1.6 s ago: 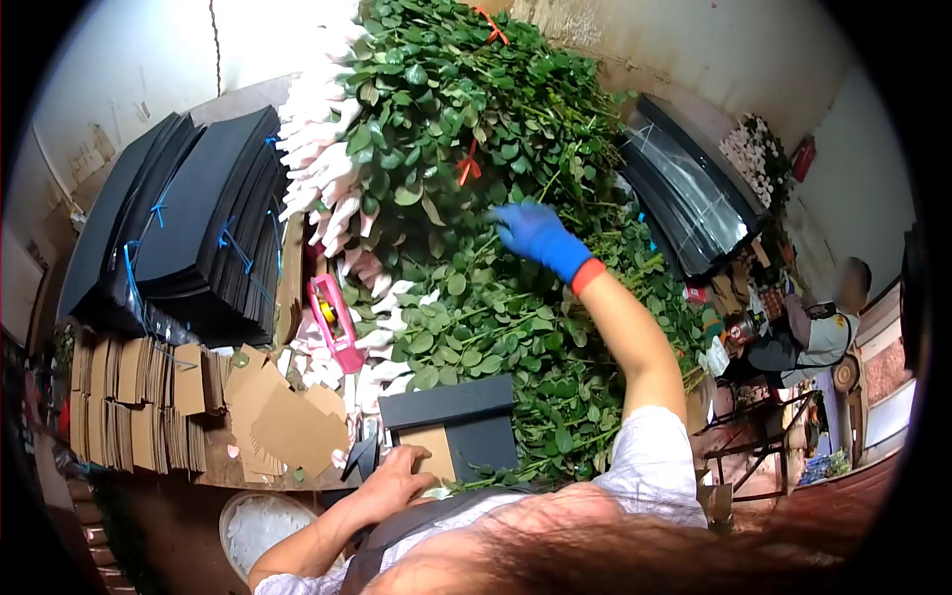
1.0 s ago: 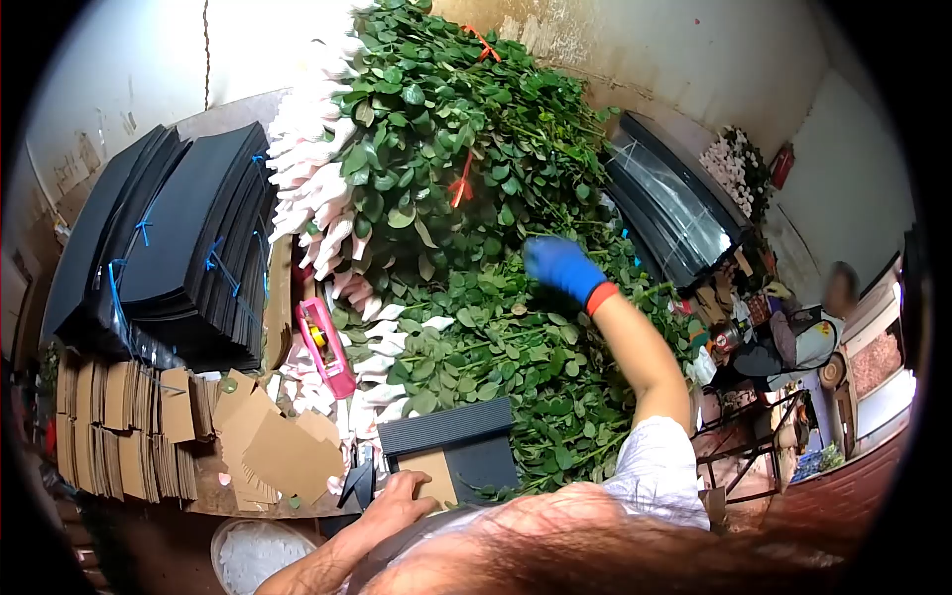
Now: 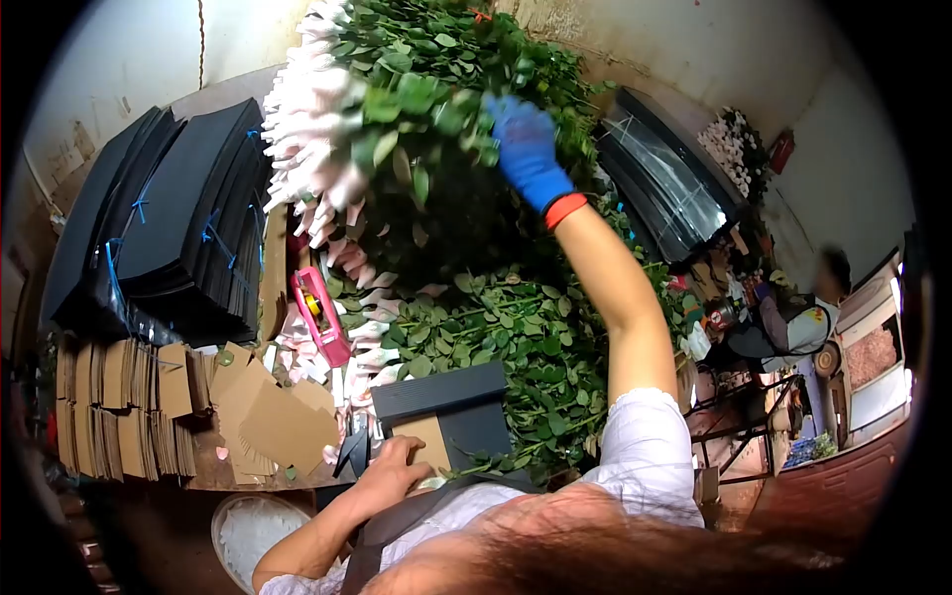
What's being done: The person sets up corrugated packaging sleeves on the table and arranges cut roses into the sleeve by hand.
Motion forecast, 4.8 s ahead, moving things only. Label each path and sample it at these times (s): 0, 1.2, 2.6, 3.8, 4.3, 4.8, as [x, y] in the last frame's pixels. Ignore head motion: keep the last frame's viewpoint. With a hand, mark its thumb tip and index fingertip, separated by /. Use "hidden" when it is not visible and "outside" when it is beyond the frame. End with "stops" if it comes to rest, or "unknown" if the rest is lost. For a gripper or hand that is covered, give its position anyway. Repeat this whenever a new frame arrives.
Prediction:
rose bundle tied with red ribbon: [446, 126] [474, 156] stops
long-stemmed pale pink rose: hidden [517, 337] [486, 295] [522, 444] stops
long-stemmed pale pink rose: hidden hidden hidden hidden [523, 274] [527, 420]
white foam bud net: hidden hidden hidden hidden [390, 315] [430, 446]
white foam bud net: hidden [396, 375] [315, 388] [433, 465] stops
left hand: [425, 490]/[427, 473] [433, 493]/[429, 474] [435, 493]/[424, 476] [434, 483]/[437, 458] [430, 474]/[435, 458] [432, 473]/[426, 430]
right hand: [504, 119]/[491, 100] [533, 339]/[528, 338] [498, 275]/[473, 267] [559, 376]/[548, 356] [563, 262]/[548, 247] [579, 409]/[563, 406]

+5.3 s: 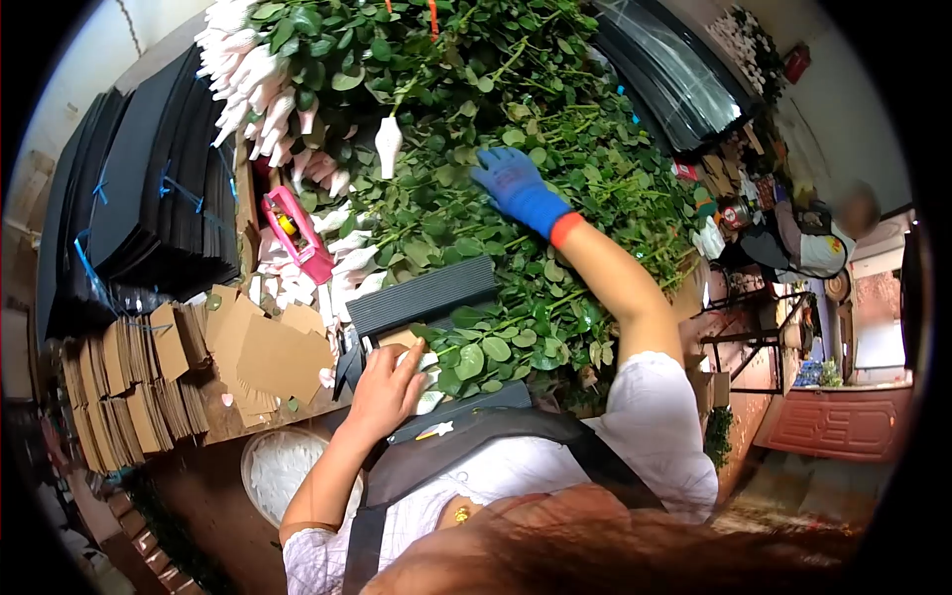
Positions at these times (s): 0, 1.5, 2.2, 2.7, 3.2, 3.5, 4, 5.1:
long-stemmed pale pink rose: [476, 186] [507, 309] [507, 309] [507, 309] [507, 309] hidden hidden hidden
long-stemmed pale pink rose: hidden hidden [450, 123] [460, 220] hidden hidden hidden hidden
long-stemmed pale pink rose: hidden hidden hidden hidden [430, 165] [500, 297] [482, 336] [475, 311]
white foam bud net: hidden hidden hidden hidden [282, 225] [367, 374] [407, 347] [369, 367]
left hand: [421, 377]/[420, 344] [420, 368]/[404, 335] [419, 368]/[404, 334] [419, 369]/[404, 335] [419, 368]/[403, 334] [415, 368]/[398, 334] [415, 364]/[386, 329] [383, 357]/[382, 362]
right hand: [493, 187]/[483, 171] [568, 287]/[556, 262] [451, 129]/[445, 117] [476, 209]/[468, 196] [474, 151]/[458, 146] [584, 265]/[554, 250] [469, 345]/[455, 313] [440, 339]/[437, 317]

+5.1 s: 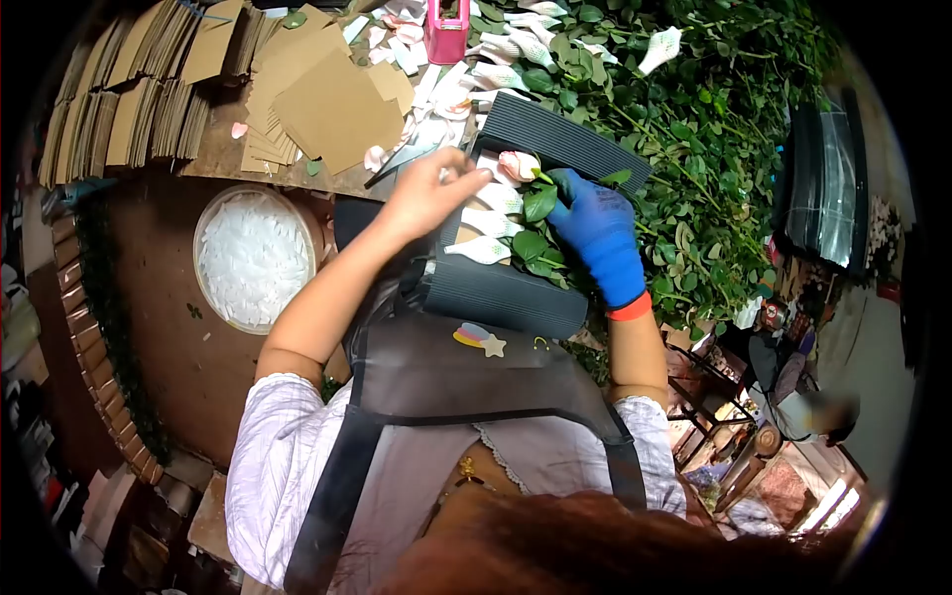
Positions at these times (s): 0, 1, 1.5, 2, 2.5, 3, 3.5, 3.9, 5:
long-stemmed pale pink rose: [562, 271] [562, 271] [562, 271] [562, 271] [568, 276] [573, 278] [601, 280] [615, 291] [581, 297]
white foam bud net: [494, 168] [395, 124] hidden hidden hidden hidden hidden hidden hidden
white foam bud net: [489, 223] [489, 223] [489, 223] [486, 223] [398, 271] [323, 271] hidden hidden hidden
white foam bud net: [479, 250] [479, 250] [479, 250] [479, 250] [483, 250] [361, 212] hidden hidden hidden
left hand: [475, 176]/[465, 180] [377, 131]/[379, 146] [469, 188]/[459, 204] [475, 232]/[456, 231] [451, 251]/[433, 239] [341, 225]/[335, 232] [423, 232]/[436, 170] [455, 231]/[482, 167] [527, 250]/[528, 238]
right hand: [544, 201]/[553, 179] [540, 204]/[551, 178] [535, 213]/[551, 177] [529, 233]/[552, 176] [526, 258]/[537, 234] [515, 264]/[528, 248] [524, 273]/[535, 259] [550, 293]/[555, 266] [528, 282]/[533, 258]

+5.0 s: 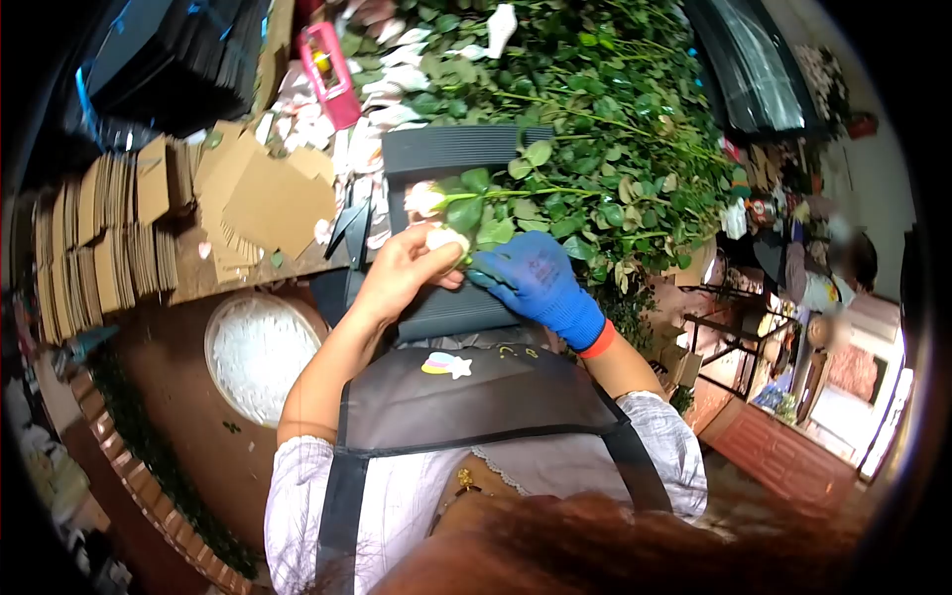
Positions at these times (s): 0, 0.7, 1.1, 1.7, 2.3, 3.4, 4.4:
long-stemmed pale pink rose: [543, 275] [534, 248] [539, 258] [539, 258] [539, 258] [539, 258] hidden
long-stemmed pale pink rose: hidden hidden [576, 89] [617, 32] [560, 93] hidden hidden
long-stemmed pale pink rose: hidden hidden hidden hidden hidden [595, 38] [592, 254]
left hand: [460, 254]/[461, 244] [444, 251]/[454, 220] [441, 240]/[448, 203] [438, 237]/[452, 195] [437, 242]/[452, 195] [438, 243]/[451, 198] [441, 270]/[439, 253]
right hand: [481, 282]/[475, 259] [557, 236]/[546, 214] [588, 95]/[587, 85] [627, 48]/[624, 30] [572, 83]/[571, 79] [604, 50]/[603, 37] [628, 244]/[624, 218]

